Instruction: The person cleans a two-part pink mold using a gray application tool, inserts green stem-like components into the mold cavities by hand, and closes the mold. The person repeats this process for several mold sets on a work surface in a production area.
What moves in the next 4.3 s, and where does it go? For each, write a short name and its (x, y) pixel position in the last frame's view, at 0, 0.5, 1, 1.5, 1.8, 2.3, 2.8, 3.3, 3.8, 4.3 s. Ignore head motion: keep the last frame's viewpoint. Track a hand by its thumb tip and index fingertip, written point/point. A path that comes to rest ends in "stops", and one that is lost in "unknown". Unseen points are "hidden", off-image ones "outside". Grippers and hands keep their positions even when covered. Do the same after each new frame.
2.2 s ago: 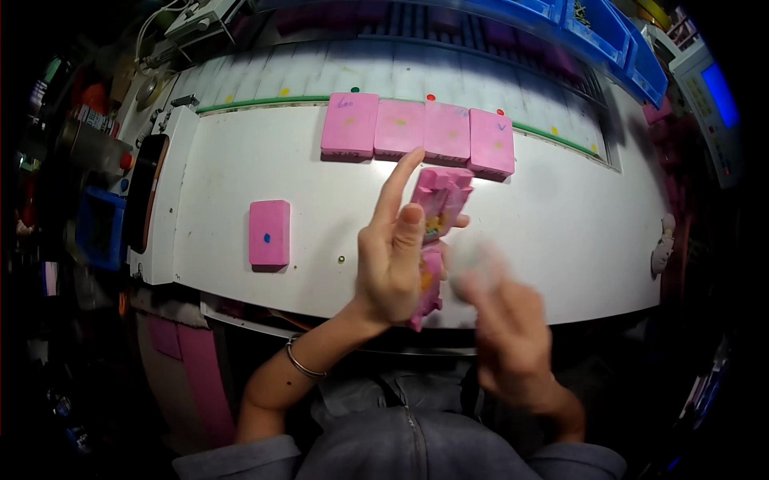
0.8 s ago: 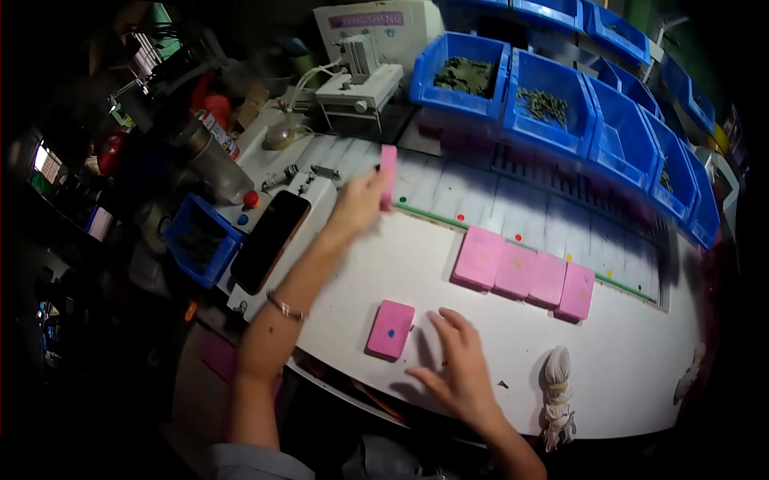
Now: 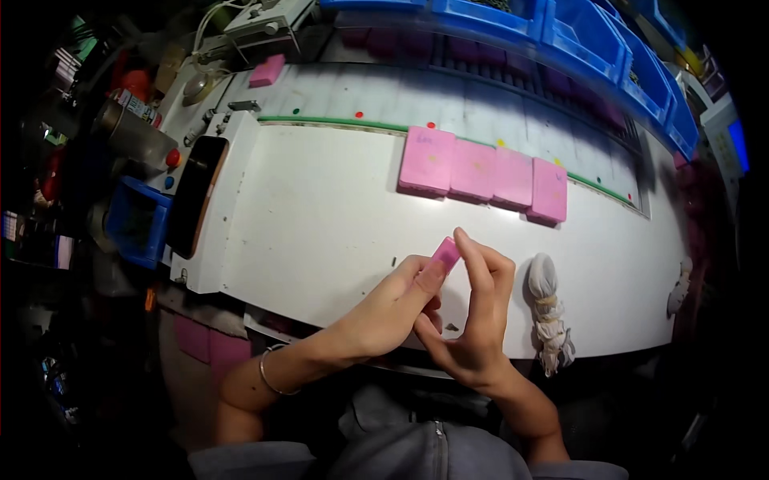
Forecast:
pink mold with blue dot: (442, 260) (461, 301) (472, 318) (466, 316) (471, 319) (471, 324) (475, 370) (472, 377) (471, 382) (471, 361)
small green stem piece: hidden (468, 271) (494, 300) (496, 308) (496, 308) (504, 309) (546, 335) (536, 356) (537, 361) (514, 339)
left hand: (437, 261)/(444, 276) (441, 249)/(483, 277) (471, 274)/(495, 317) (459, 253)/(490, 320) (469, 252)/(497, 319) (475, 257)/(511, 308) (518, 368)/(527, 325) (516, 360)/(526, 340) (518, 365)/(531, 345) (509, 348)/(514, 329)
right hand: (421, 309)/(463, 233) (480, 351)/(482, 323) (518, 274)/(515, 276) (494, 312)/(501, 307) (497, 311)/(502, 307) (509, 308)/(511, 303) (544, 341)/(545, 325) (526, 354)/(543, 340) (525, 354)/(538, 340) (518, 344)/(535, 330)

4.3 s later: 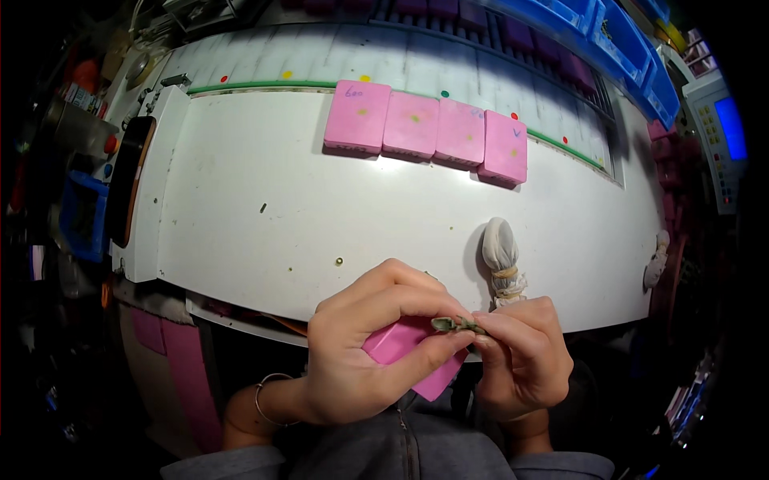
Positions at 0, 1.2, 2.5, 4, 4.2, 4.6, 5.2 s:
pink mold with blue dot: (408, 349) (338, 283) (432, 272) (448, 252) (432, 255) (452, 283) (215, 35)
gray cloth powder pouch: (503, 264) (503, 264) (499, 261) (440, 288) (444, 286) (517, 270) (517, 270)
left hand: (451, 336)/(455, 314) (262, 200)/(345, 201) (418, 213)/(449, 219) (421, 218)/(440, 188) (418, 215)/(434, 197) (459, 312)/(473, 233) (223, 39)/(219, 49)
right hand: (466, 329)/(483, 315) (387, 47)/(382, 21) (494, 301)/(496, 264) (471, 349)/(445, 298) (486, 338)/(459, 282) (467, 300)/(476, 260) (504, 214)/(520, 146)

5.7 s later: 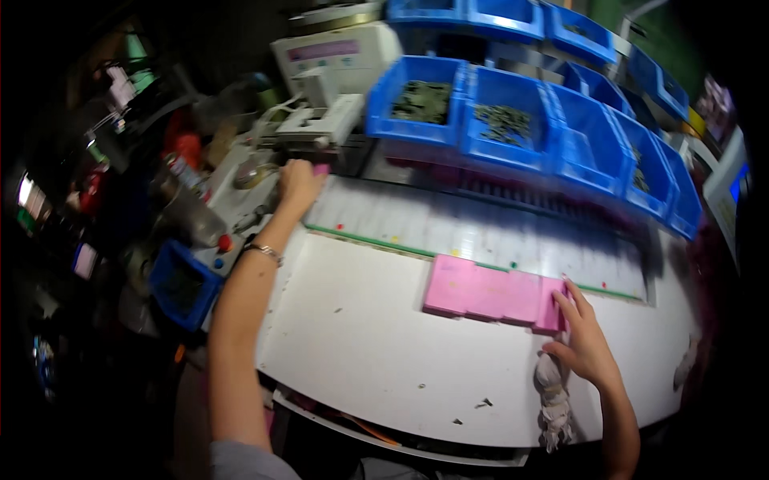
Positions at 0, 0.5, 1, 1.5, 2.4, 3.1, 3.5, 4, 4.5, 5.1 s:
plain pink mold: hidden hidden hidden hidden (605, 323) (618, 314) stops
left hand: (323, 177)/(310, 177) (482, 211)/(480, 188) (563, 207)/(564, 176) (562, 210)/(580, 182) (602, 344)/(617, 299) outside unknown
right hand: (548, 349)/(559, 295) (606, 267)/(612, 252) (612, 219)/(608, 211) (606, 207)/(607, 199) (631, 351)/(640, 307) (588, 324)/(588, 284) (551, 319)/(548, 271) (532, 372)/(541, 319) (461, 449)/(476, 399) (532, 394)/(535, 358)

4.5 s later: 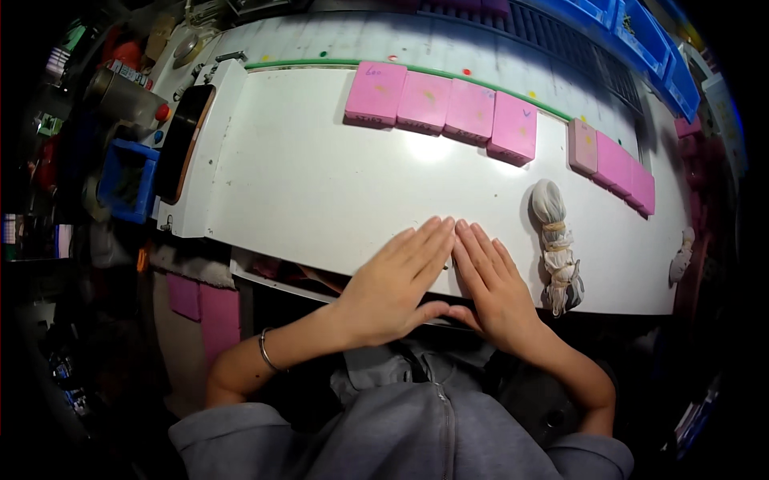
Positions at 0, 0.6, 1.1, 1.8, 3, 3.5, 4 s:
pink mold marked V: (513, 127) (513, 127) (487, 206) (462, 261) (457, 255) (456, 261) (458, 252)
green stem piece with leafy cluster: hidden hidden hidden hidden hidden (471, 247) (457, 230)
left hand: (443, 307)/(452, 235) (446, 352)/(458, 327) (503, 222)/(489, 176) (453, 287)/(469, 207) (466, 255)/(450, 163) (452, 247)/(447, 163) (455, 252)/(435, 187)
right hand: (448, 310)/(459, 239) (528, 232)/(527, 183) (495, 232)/(501, 140) (462, 278)/(479, 274) (472, 272)/(472, 261) (481, 274)/(472, 266) (494, 277)/(485, 240)

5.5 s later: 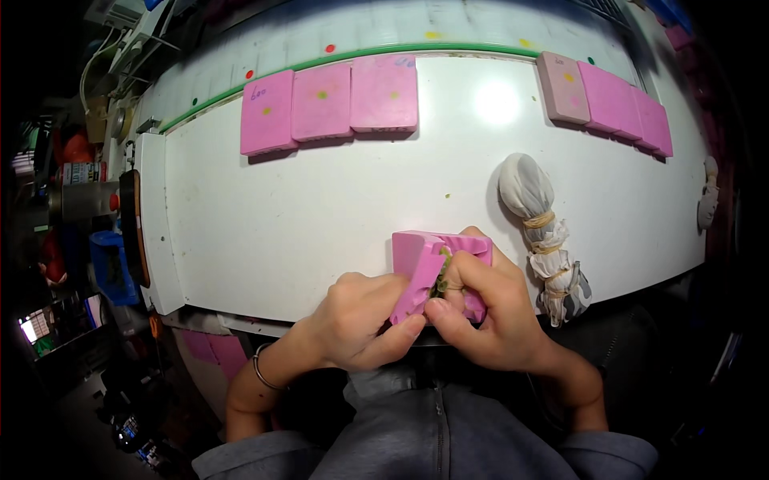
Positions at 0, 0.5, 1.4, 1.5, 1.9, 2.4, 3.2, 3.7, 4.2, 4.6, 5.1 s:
pink mold marked V: (437, 274) (441, 274) (441, 275) (442, 274) (442, 274) (441, 275) (428, 303) (391, 289) (430, 338) (395, 319) (412, 302)
green stem piece with leafy cluster: (440, 283) (450, 289) (454, 289) (449, 293) (449, 291) (445, 293) (412, 259) (388, 235) (441, 357) (423, 313) (438, 302)
left hand: (423, 319)/(418, 299) (430, 322)/(421, 309) (431, 323)/(417, 312) (429, 320)/(417, 309) (427, 322)/(416, 312) (425, 324)/(412, 315) (442, 365)/(397, 235) (307, 239)/(426, 256) (324, 457)/(450, 217) (351, 373)/(418, 230) (355, 340)/(432, 228)
right hand: (428, 310)/(464, 305) (436, 309)/(469, 302) (436, 309)/(467, 303) (432, 311)/(469, 304) (430, 312)/(465, 305) (433, 313)/(463, 306) (448, 314)/(430, 304) (507, 301)/(488, 273) (467, 221)/(408, 299) (457, 322)/(457, 304) (476, 321)/(474, 310)

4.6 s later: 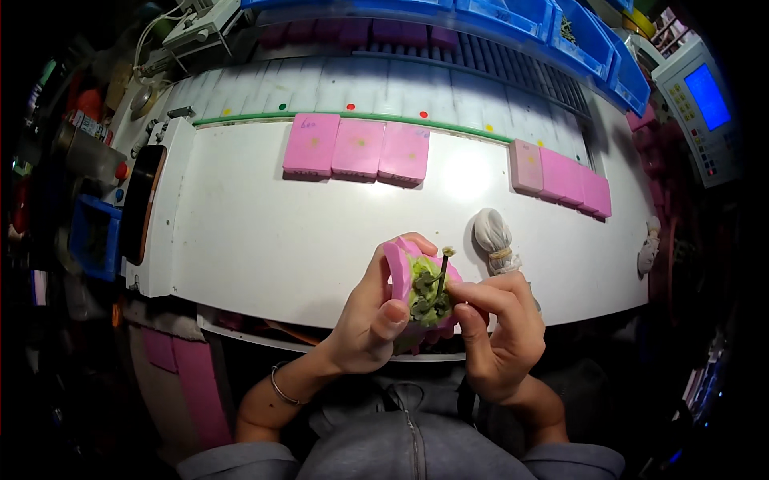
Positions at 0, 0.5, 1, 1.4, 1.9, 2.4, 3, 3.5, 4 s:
gray cloth powder pouch: (495, 246) (495, 246) (495, 246) (495, 246) (495, 246) (495, 246) (446, 256) (472, 233) (466, 226)
pink mold marked V: (418, 290) (425, 285) (436, 273) (433, 272) (432, 269) (379, 272) (408, 244) (425, 237) (428, 245)
green stem piece with leafy cluster: (430, 296) (439, 291) (451, 285) (449, 293) (455, 289) (443, 260) hidden hidden hidden
left hand: (405, 309)/(427, 243) (402, 292)/(432, 246) (418, 289)/(438, 245) (416, 283)/(439, 249) (417, 269)/(440, 249) (347, 242)/(386, 228) (414, 250)/(410, 210) (418, 229)/(419, 199) (424, 220)/(433, 199)
right hand: (453, 304)/(459, 283) (467, 302)/(467, 290) (457, 310)/(457, 295) (451, 310)/(462, 284) (446, 312)/(450, 288) (466, 260)/(471, 240) (466, 305)/(440, 267) (497, 309)/(467, 245) (508, 281)/(473, 204)

